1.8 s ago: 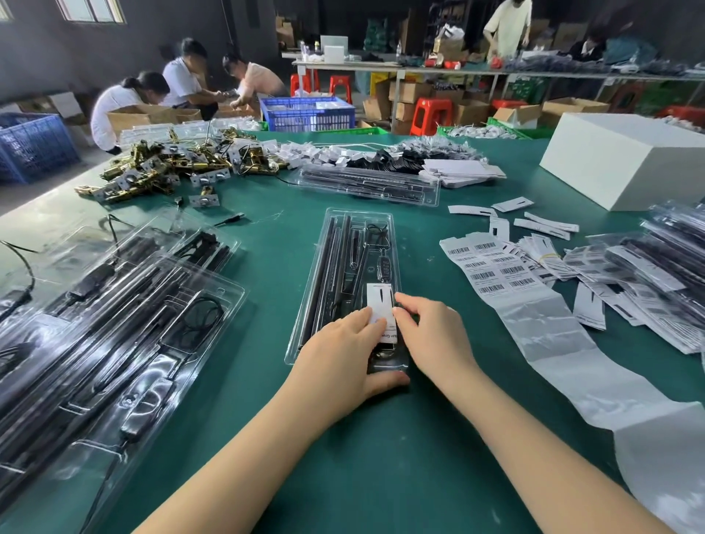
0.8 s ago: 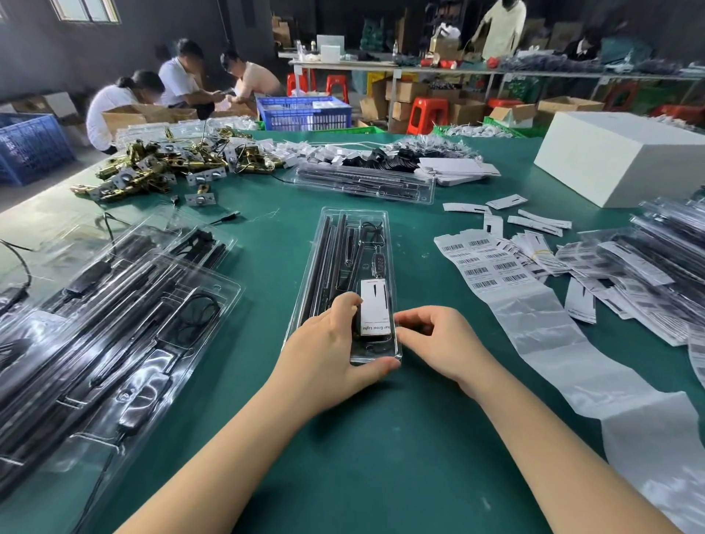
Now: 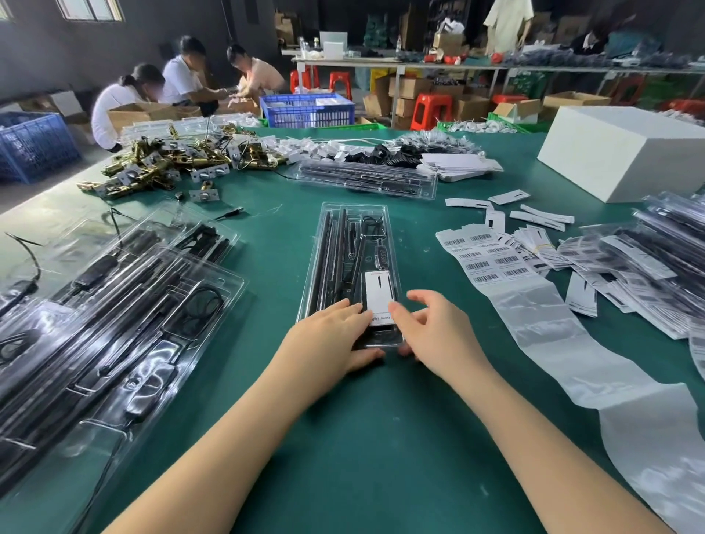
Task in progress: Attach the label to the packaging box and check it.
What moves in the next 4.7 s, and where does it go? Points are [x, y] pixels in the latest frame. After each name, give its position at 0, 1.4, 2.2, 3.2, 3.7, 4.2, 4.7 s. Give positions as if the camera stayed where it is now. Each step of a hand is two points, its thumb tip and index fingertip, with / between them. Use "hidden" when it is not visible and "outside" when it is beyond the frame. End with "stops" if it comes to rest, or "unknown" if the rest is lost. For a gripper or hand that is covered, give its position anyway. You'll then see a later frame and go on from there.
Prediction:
clear plastic blister pack with black light parts: [350, 273] [318, 232] [343, 241] [361, 250] [370, 252] [377, 252] [376, 254]
left hand: [384, 349]/[374, 304] [354, 273]/[333, 269] [364, 287]/[342, 279] [370, 300]/[353, 284] [375, 305]/[357, 288] [379, 312]/[360, 289] [380, 311]/[360, 292]
right hand: [394, 300]/[401, 300] [426, 277]/[407, 263] [410, 309]/[426, 301] [422, 306]/[411, 289] [428, 297]/[413, 301] [420, 294]/[420, 300] [417, 292]/[416, 292]

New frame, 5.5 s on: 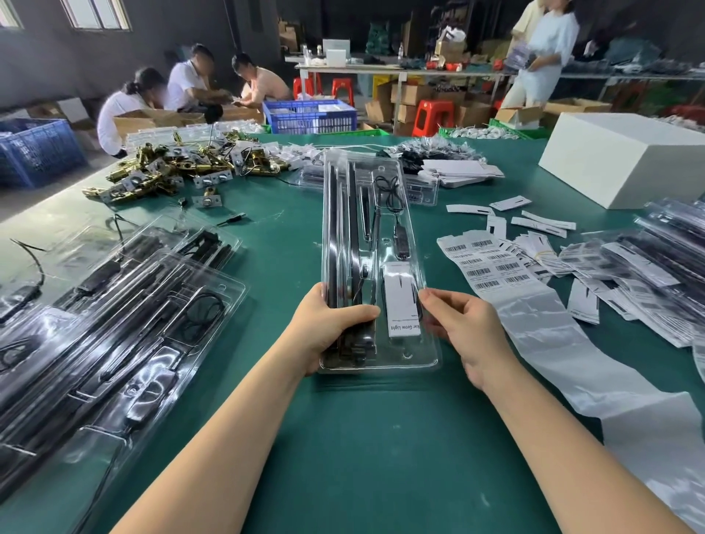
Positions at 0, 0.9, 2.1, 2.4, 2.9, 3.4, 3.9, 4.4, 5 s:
clear plastic blister pack with black light parts: [374, 258] [376, 256] [381, 262] [409, 247] [406, 252] [408, 240] [425, 250] [441, 234] [446, 214]
left hand: [379, 313]/[357, 295] [380, 314]/[362, 296] [375, 307]/[368, 296] [354, 269]/[392, 277] [388, 314]/[371, 282] [383, 307]/[371, 276] [377, 290]/[373, 288] [385, 321]/[386, 313] [372, 317]/[372, 300]
right hand: [419, 292]/[418, 295] [417, 285]/[421, 299] [422, 283]/[411, 272] [447, 276]/[434, 269] [425, 272]/[422, 292] [421, 274]/[409, 298] [436, 270]/[432, 300] [442, 271]/[436, 305] [434, 274]/[427, 304]

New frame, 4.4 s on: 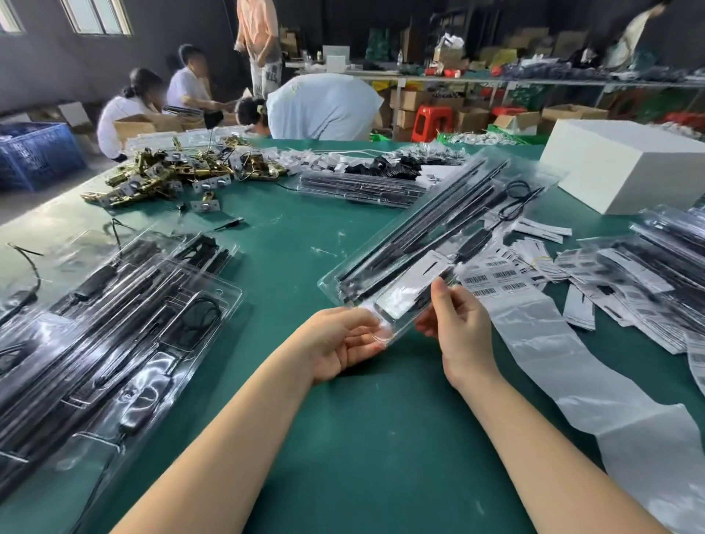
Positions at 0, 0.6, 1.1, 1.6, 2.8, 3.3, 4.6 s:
clear plastic blister pack with black light parts: [436, 240] [441, 220] [439, 217] [437, 240] [371, 268] [373, 272] [381, 284]
left hand: [381, 326]/[382, 318] [368, 322]/[368, 306] [367, 325]/[366, 307] [376, 309]/[374, 303] [366, 315]/[359, 296] [364, 320]/[362, 299] [366, 335]/[367, 308]
right hand: [438, 276]/[432, 310] [430, 280]/[423, 309] [427, 281]/[420, 309] [432, 280]/[424, 309] [417, 291]/[417, 301] [410, 293]/[424, 325] [419, 337]/[404, 311]

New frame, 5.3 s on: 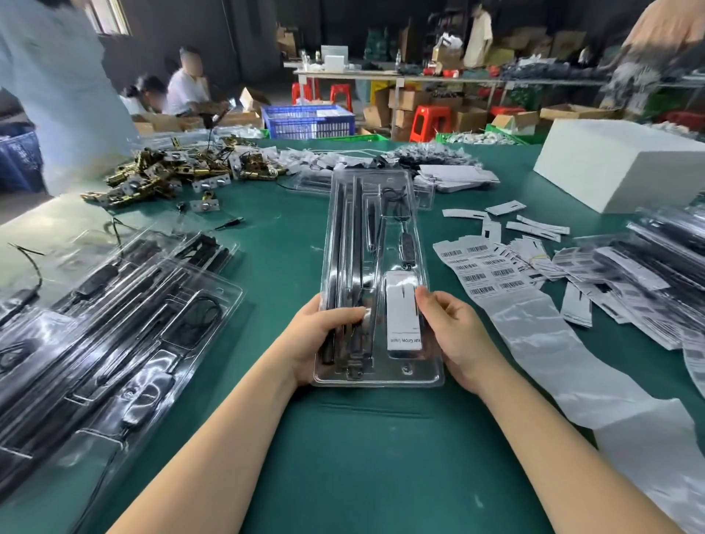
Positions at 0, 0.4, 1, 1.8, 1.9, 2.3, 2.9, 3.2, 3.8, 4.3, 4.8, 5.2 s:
clear plastic blister pack with black light parts: [376, 275] [379, 279] [372, 274] [370, 308] [371, 311] [364, 314] [363, 305] [366, 306] [375, 306] stops
long white backing strip of barcode labels: [554, 359] [554, 359] [554, 359] [554, 359] [554, 359] [592, 378] [601, 377] [610, 384] [417, 424] [397, 443] [400, 438] [403, 443]
left hand: [367, 319]/[363, 302] [366, 318]/[363, 302] [356, 300]/[356, 302] [410, 344]/[429, 320] [399, 336]/[428, 318] [395, 334]/[431, 301] [411, 322]/[425, 298] [405, 314]/[430, 297] [361, 297]/[352, 275] [407, 300]/[413, 287] [390, 307]/[379, 274] [376, 301]/[364, 268]
right hand: [416, 289]/[404, 313] [416, 295]/[437, 324] [413, 292]/[399, 303] [462, 352]/[432, 317] [490, 323]/[487, 278] [541, 344]/[566, 331] [512, 313]/[552, 330] [534, 301]/[549, 300] [404, 301]/[399, 300] [393, 333]/[389, 313] [404, 319]/[401, 307] [415, 303]/[411, 302]

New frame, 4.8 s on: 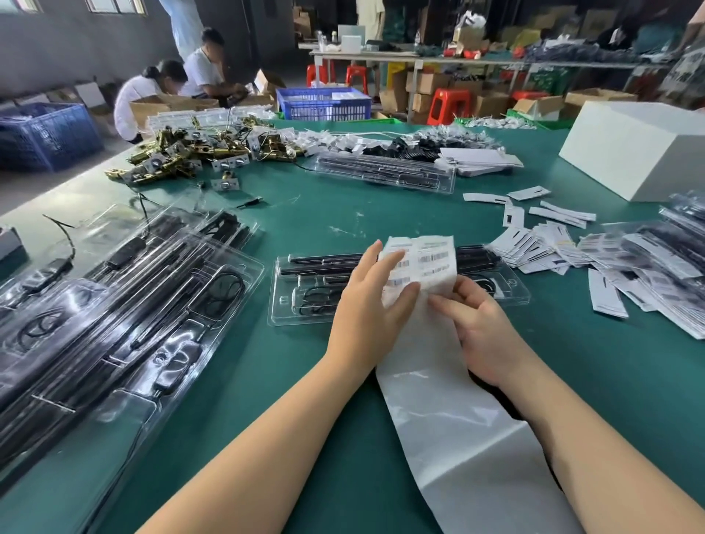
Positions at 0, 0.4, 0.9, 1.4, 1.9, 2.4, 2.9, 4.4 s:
long white backing strip of barcode labels: [443, 396] [446, 398] [447, 402] [451, 412] [456, 415] [449, 408] [450, 411] [454, 422]
left hand: [414, 286]/[403, 253] [401, 280]/[389, 246] [424, 286]/[423, 275] [429, 293]/[429, 283] [420, 286]/[421, 283] [414, 284]/[415, 272] [431, 297]/[410, 263] [416, 284]/[418, 286]
right hand: [428, 298]/[425, 286] [440, 282]/[435, 281] [428, 296]/[424, 294] [418, 318]/[418, 302] [415, 317]/[416, 302] [421, 306]/[416, 294] [421, 305]/[416, 297] [422, 316]/[417, 304]

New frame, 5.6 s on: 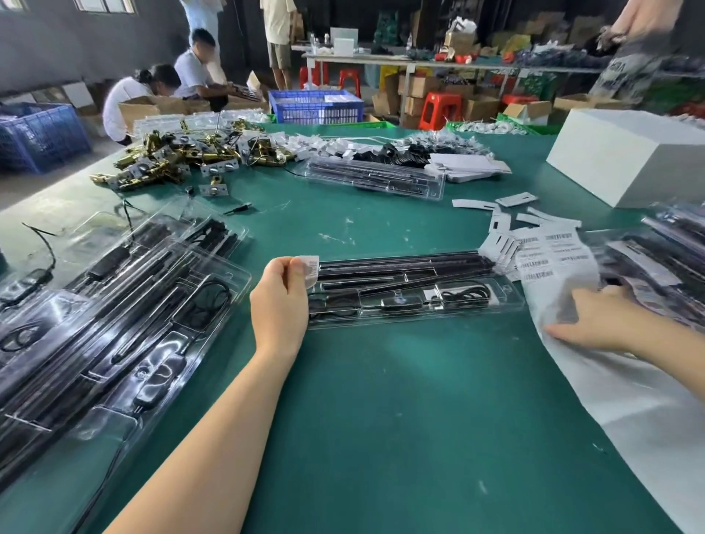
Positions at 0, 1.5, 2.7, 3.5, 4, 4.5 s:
long white backing strip of barcode labels: [606, 363] [559, 325] stops
small white barcode sticker: [307, 270] [336, 265] [345, 279] [343, 275] [337, 293] [338, 296]
left hand: [292, 261]/[306, 268] [326, 262]/[325, 269] [349, 289]/[335, 278] [328, 270]/[326, 279] [321, 288]/[316, 298] [318, 290]/[314, 281]
right hand: [544, 324]/[580, 305] [344, 245]/[341, 271] [365, 269]/[364, 280] [358, 268]/[361, 280] [352, 280]/[355, 293] [357, 289]/[343, 280]

